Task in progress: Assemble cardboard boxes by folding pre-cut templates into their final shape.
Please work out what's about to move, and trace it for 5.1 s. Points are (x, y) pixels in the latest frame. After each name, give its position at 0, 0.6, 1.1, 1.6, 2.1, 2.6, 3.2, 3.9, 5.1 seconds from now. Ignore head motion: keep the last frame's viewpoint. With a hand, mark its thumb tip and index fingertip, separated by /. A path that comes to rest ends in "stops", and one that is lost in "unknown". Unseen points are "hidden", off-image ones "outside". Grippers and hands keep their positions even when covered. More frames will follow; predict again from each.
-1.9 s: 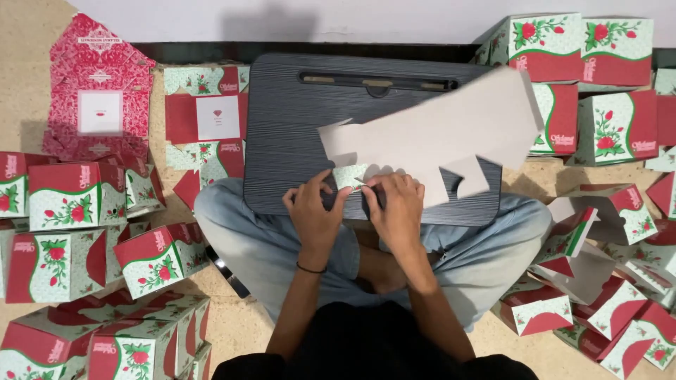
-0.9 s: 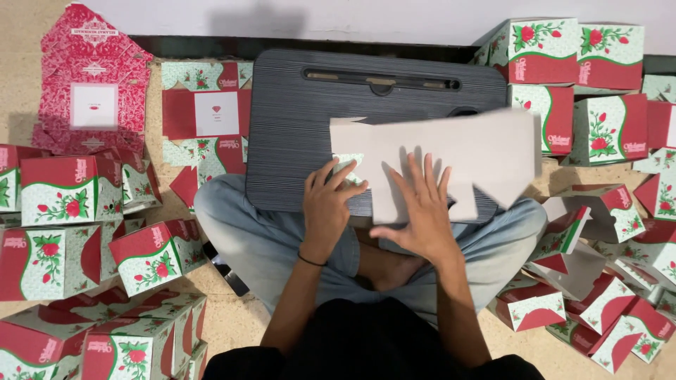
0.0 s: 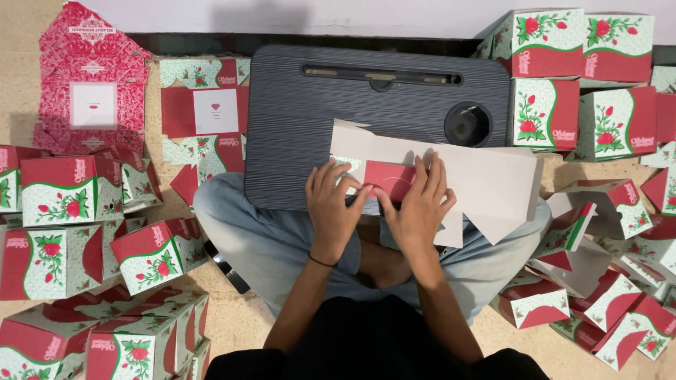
red and white rose-print cardboard box: (433, 177) (430, 184) (358, 175) (357, 170) (333, 167) (311, 165) (309, 167) (332, 174) (357, 214)
left hand: (371, 187)/(358, 190) (366, 188)/(358, 183) (298, 185)/(316, 187) (360, 191)/(344, 187) (322, 186)/(332, 183) (353, 194)/(341, 192) (355, 192)/(346, 182) (389, 226)/(389, 211) (350, 262)/(348, 218)
right hand: (375, 189)/(417, 161) (431, 206)/(453, 172) (384, 217)/(381, 213) (364, 193)/(387, 169) (379, 253)/(384, 212) (375, 193)/(395, 181) (406, 194)/(439, 183) (433, 221)/(443, 214) (398, 242)/(389, 225)

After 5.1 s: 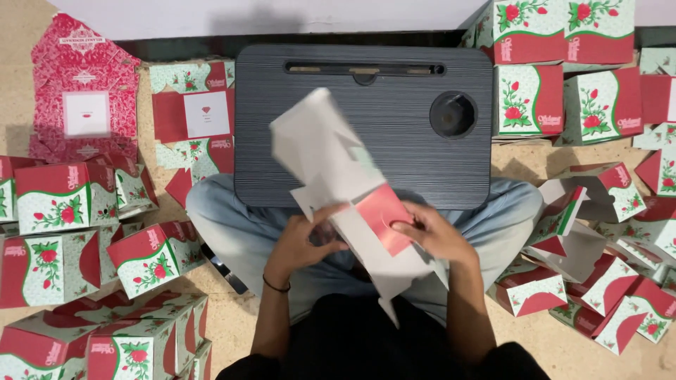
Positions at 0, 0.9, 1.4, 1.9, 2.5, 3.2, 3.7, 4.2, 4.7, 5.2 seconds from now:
red and white rose-print cardboard box: (354, 201) (316, 152) (316, 151) (322, 150) (318, 151) (338, 148) (350, 144) (350, 138) (368, 142) (335, 150)
left hand: (348, 248)/(344, 204) (348, 180)/(343, 182) (357, 187)/(347, 192) (350, 200)/(335, 167) (317, 190)/(311, 189) (337, 201)/(341, 182) (340, 194)/(347, 174) (335, 182)/(349, 183) (356, 216)/(356, 189) (309, 177)/(303, 156)
right hand: (397, 228)/(387, 211) (412, 190)/(413, 187) (397, 180)/(380, 183) (381, 180)/(380, 177) (372, 184)/(371, 185) (363, 192)/(360, 193) (365, 193)/(362, 193) (364, 196)/(360, 194) (356, 204)/(355, 197) (383, 216)/(374, 215)

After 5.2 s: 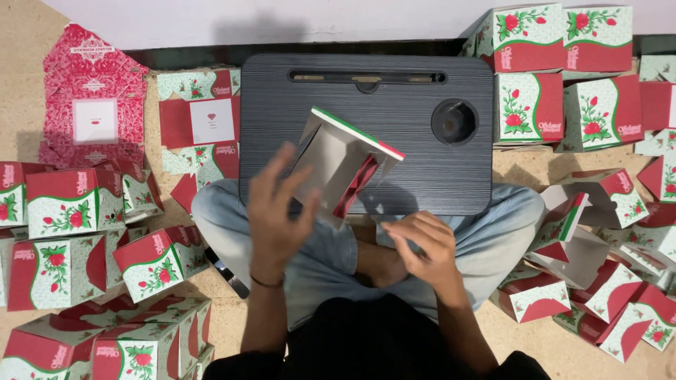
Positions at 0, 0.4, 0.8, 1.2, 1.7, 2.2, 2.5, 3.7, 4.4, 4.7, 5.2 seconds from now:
red and white rose-print cardboard box: (343, 164) (336, 143) (361, 148) (368, 152) (375, 151) (378, 151) (382, 148) (380, 153) (387, 153) (385, 153) (381, 151)
left hand: (317, 189)/(311, 169) (345, 182)/(344, 180) (347, 188)/(348, 182) (350, 192)/(353, 187) (363, 194)/(363, 200) (362, 198)/(362, 205) (361, 199)/(367, 197) (377, 198)/(366, 200) (358, 199)/(353, 210) (359, 198)/(346, 210) (362, 198)/(363, 199)
right hand: (390, 229)/(381, 227) (378, 176)/(376, 176) (388, 177)/(394, 182) (385, 182)/(385, 184) (391, 186)/(390, 187) (388, 188)/(379, 192) (389, 189)/(380, 196) (385, 200)/(385, 200) (387, 192)/(383, 193) (386, 193)/(382, 195) (388, 195)/(378, 198)

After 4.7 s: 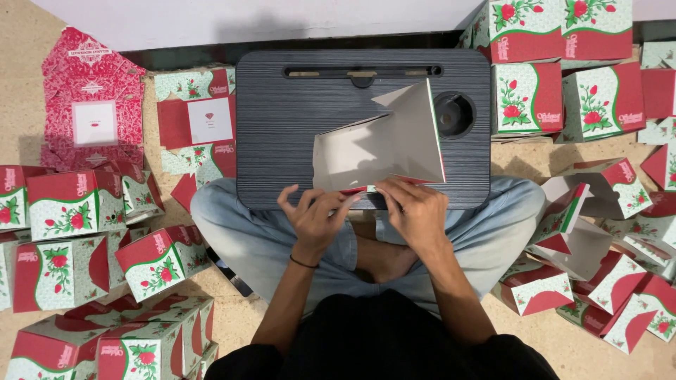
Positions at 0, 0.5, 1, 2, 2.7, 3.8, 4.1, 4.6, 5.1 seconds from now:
red and white rose-print cardboard box: (380, 148) (376, 145) (373, 141) (397, 105) (404, 111) (409, 115) (399, 115) (397, 111) (397, 108)
left hand: (355, 193)/(342, 206) (358, 193)/(359, 194) (359, 187)/(365, 192) (341, 85)/(346, 52) (367, 132)/(369, 92) (373, 151)/(391, 110) (370, 142)/(352, 116) (370, 161)/(369, 123) (358, 135)/(356, 104)
right hand: (382, 187)/(378, 190) (383, 189)/(374, 193) (385, 188)/(373, 194) (502, 77)/(474, 35) (461, 120)/(443, 92) (458, 126)/(450, 96) (447, 125)/(441, 97) (434, 132)/(437, 112) (439, 112)/(435, 92)

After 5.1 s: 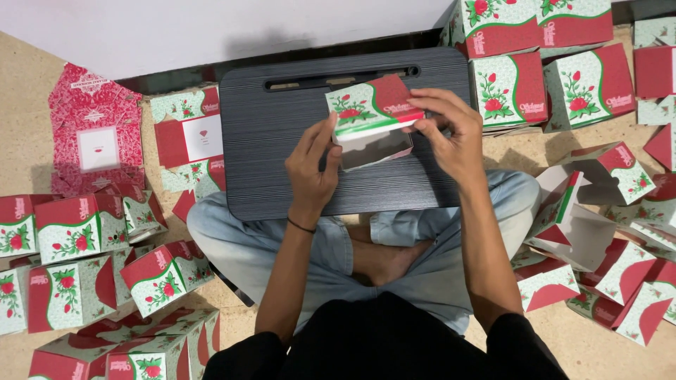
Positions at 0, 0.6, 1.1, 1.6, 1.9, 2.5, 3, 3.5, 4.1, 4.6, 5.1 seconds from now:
red and white rose-print cardboard box: (373, 118) (371, 117) (366, 113) (368, 114) (370, 110) (362, 133) (247, 206) (123, 311) (99, 274) stops
left hand: (338, 148)/(334, 118) (341, 147)/(339, 127) (345, 155)/(347, 148) (344, 154)/(345, 150) (348, 156)/(348, 148) (370, 196)/(318, 114) (293, 236)/(223, 219) (183, 300)/(117, 335) (243, 305)/(226, 303) (243, 316)/(243, 307) (220, 248)/(205, 239)
right hand: (413, 120)/(409, 100) (403, 141)/(408, 123) (401, 145)/(402, 141) (400, 143)/(402, 141) (402, 141)/(402, 139) (406, 143)/(407, 148) (405, 138)/(409, 126) (394, 144)/(395, 136) (387, 142)/(389, 137) (397, 146)/(397, 139) (396, 143)/(395, 133)

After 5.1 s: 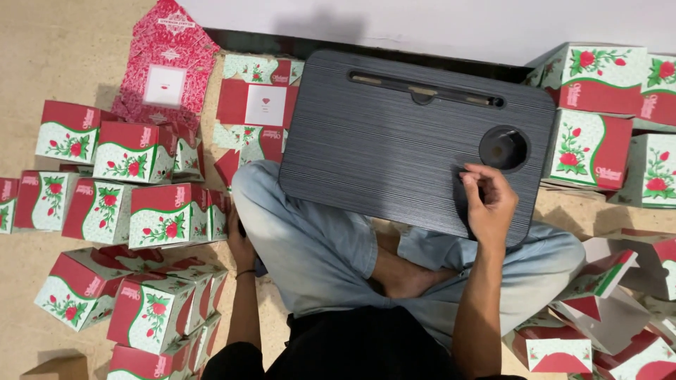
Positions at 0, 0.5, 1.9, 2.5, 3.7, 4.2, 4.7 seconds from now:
flat rose-print box template: (257, 108) (257, 108) (257, 108) (257, 99) (384, 162) (375, 161) (374, 158)
red and white rose-print cardboard box: (200, 214) (169, 205) (137, 205) stops
left hand: (250, 220)/(238, 206) (215, 198)/(204, 194) (231, 179)/(227, 183) (217, 151)/(218, 155) (427, 251)/(441, 210) (391, 230)/(420, 213) (365, 214)/(383, 205)
right hand: (466, 176)/(469, 166) (470, 167)/(472, 159) (466, 164)/(467, 157) (469, 170)/(470, 161) (481, 185)/(475, 179) (463, 233)/(456, 226) (458, 201)/(457, 200)

